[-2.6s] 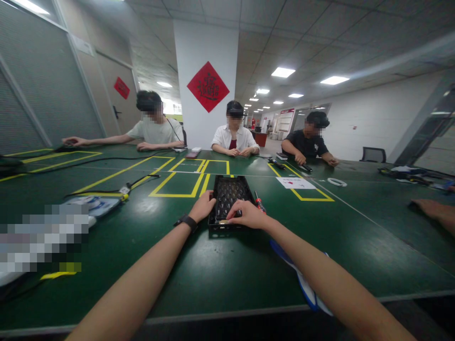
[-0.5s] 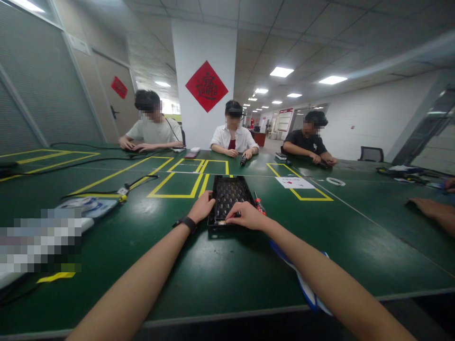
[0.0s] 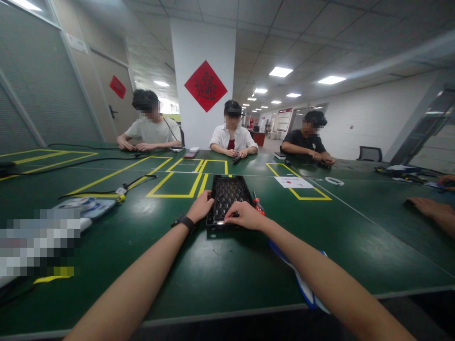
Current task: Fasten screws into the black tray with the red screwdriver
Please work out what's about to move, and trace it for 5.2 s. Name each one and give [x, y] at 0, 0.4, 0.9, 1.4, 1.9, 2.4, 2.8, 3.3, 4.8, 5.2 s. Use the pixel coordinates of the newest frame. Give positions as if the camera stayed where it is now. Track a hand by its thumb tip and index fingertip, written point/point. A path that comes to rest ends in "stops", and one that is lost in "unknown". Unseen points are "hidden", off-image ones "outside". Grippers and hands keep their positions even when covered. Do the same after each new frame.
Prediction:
left hand: [212, 199]/[214, 192] [212, 200]/[214, 193] [212, 199]/[213, 193] [211, 200]/[213, 193] [212, 200]/[214, 193] [214, 194]/[211, 182] [208, 196]/[216, 198] [215, 195]/[211, 206] [213, 197]/[207, 202] [214, 197]/[208, 203]

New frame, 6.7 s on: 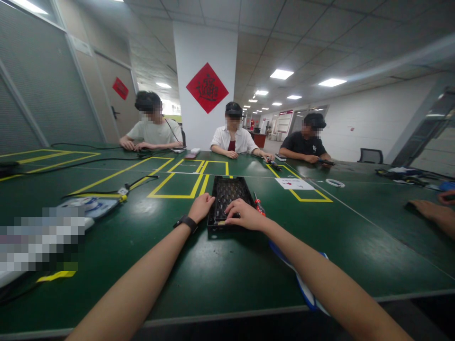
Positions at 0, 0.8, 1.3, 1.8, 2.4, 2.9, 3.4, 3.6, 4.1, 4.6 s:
right hand: [227, 224]/[228, 223] [227, 224]/[228, 224] [227, 224]/[228, 221] [227, 224]/[228, 223] [227, 224]/[227, 223] [221, 201]/[221, 200] [222, 203]/[222, 202] [221, 207]/[221, 207] [221, 220]/[220, 218] [222, 221]/[218, 218]

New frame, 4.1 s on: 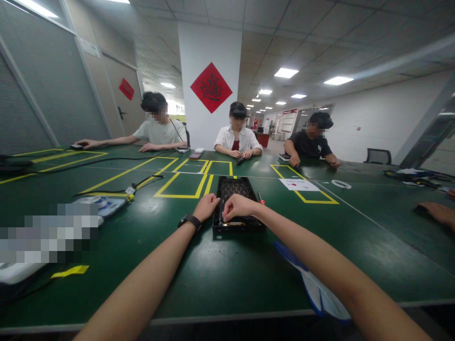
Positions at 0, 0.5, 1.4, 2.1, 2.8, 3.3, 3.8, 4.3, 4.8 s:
red and black screwdriver: [262, 202] [262, 202] [262, 202] [262, 202] [265, 191] [264, 187] [264, 185] [254, 181] [255, 182]
left hand: [219, 199]/[214, 204] [219, 198]/[214, 204] [219, 198]/[213, 204] [219, 199]/[214, 205] [224, 196]/[226, 197] [237, 201]/[234, 208] [238, 199]/[241, 205] [241, 210]/[237, 210] [239, 210]/[240, 214]
right hand: [226, 221]/[225, 219] [227, 222]/[223, 219] [227, 224]/[222, 221] [254, 188]/[252, 188] [263, 190]/[258, 186] [257, 191]/[252, 182] [244, 192]/[242, 185] [243, 194]/[242, 196] [245, 193]/[242, 188]

